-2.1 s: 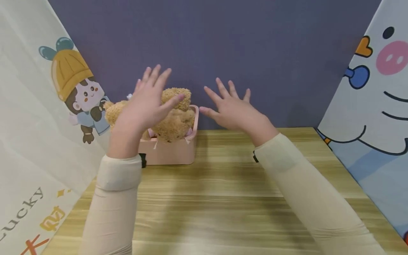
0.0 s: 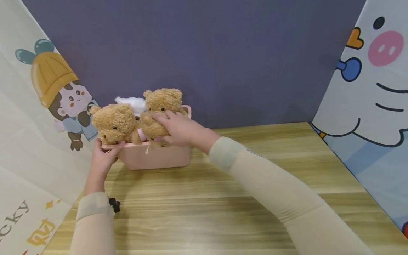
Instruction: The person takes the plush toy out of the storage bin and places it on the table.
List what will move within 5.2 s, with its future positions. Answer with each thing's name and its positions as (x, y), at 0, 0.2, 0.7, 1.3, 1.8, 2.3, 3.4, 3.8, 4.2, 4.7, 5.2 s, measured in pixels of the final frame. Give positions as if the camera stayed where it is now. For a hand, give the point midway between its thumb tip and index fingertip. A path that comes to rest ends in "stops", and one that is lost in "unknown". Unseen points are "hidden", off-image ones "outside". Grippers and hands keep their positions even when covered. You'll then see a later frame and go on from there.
teddy bear in pink hoodie: (156, 128) (156, 128) (157, 127) (158, 118) (173, 103) (202, 86) (221, 127) stops
right hand: (152, 128) (153, 128) (155, 124) (160, 105) (188, 81) (218, 60) (222, 109) (224, 112) stops

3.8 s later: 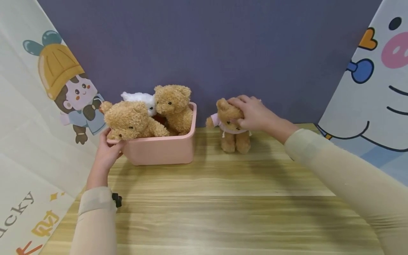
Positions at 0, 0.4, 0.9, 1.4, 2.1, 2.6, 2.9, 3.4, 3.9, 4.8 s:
teddy bear in pink hoodie: (233, 127) (234, 126) (233, 126) (233, 125) (231, 121) (232, 121) (243, 121) stops
right hand: (231, 111) (233, 113) (232, 116) (231, 114) (232, 103) (232, 99) (225, 87) (189, 76) (140, 87) (113, 125)

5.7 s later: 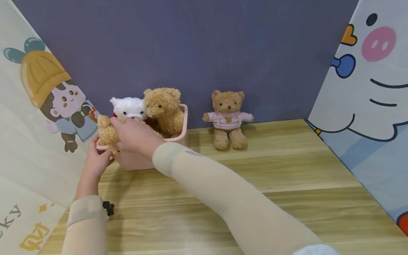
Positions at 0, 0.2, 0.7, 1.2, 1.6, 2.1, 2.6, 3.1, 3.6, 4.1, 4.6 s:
fluffy tan teddy bear: (113, 133) (114, 133) (114, 133) (115, 134) (120, 133) (132, 118) (154, 106) (202, 90) (265, 89) (283, 104) (286, 116)
right hand: (109, 134) (110, 134) (112, 132) (113, 130) (118, 129) (133, 111) (166, 90) (222, 73) (286, 74) (298, 86) (294, 97)

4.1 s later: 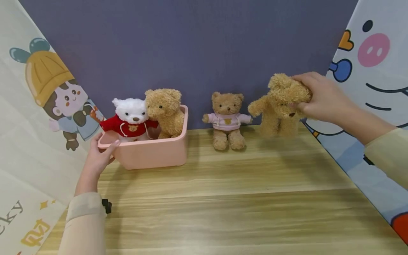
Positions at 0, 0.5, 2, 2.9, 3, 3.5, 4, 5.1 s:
fluffy tan teddy bear: (282, 106) (282, 117) (277, 120) (275, 120) (274, 120) (273, 117) (269, 116) (267, 113)
right hand: (295, 89) (292, 99) (290, 105) (290, 110) (290, 109) (290, 106) (282, 103) (278, 94)

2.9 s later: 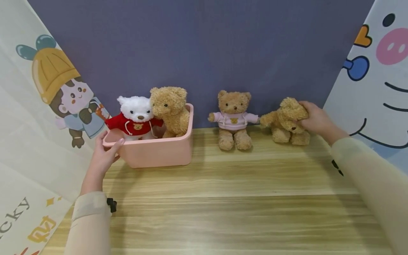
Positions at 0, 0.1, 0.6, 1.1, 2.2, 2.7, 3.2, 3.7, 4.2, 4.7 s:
fluffy tan teddy bear: (289, 123) (287, 122) (287, 120) (284, 119) (283, 115) (285, 115) (288, 113) stops
right hand: (300, 110) (301, 109) (300, 106) (292, 102) (288, 92) (288, 88) (281, 74) (257, 68) (223, 71) unknown

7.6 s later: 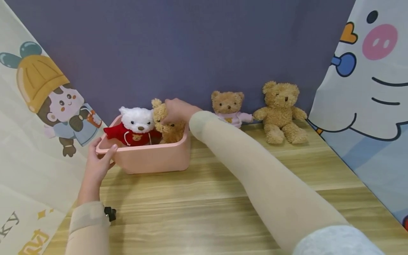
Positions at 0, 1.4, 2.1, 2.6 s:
fluffy tan teddy bear: (168, 124) (170, 120) (171, 111) (182, 103)
right hand: (163, 112) (161, 103) (168, 81) (190, 64)

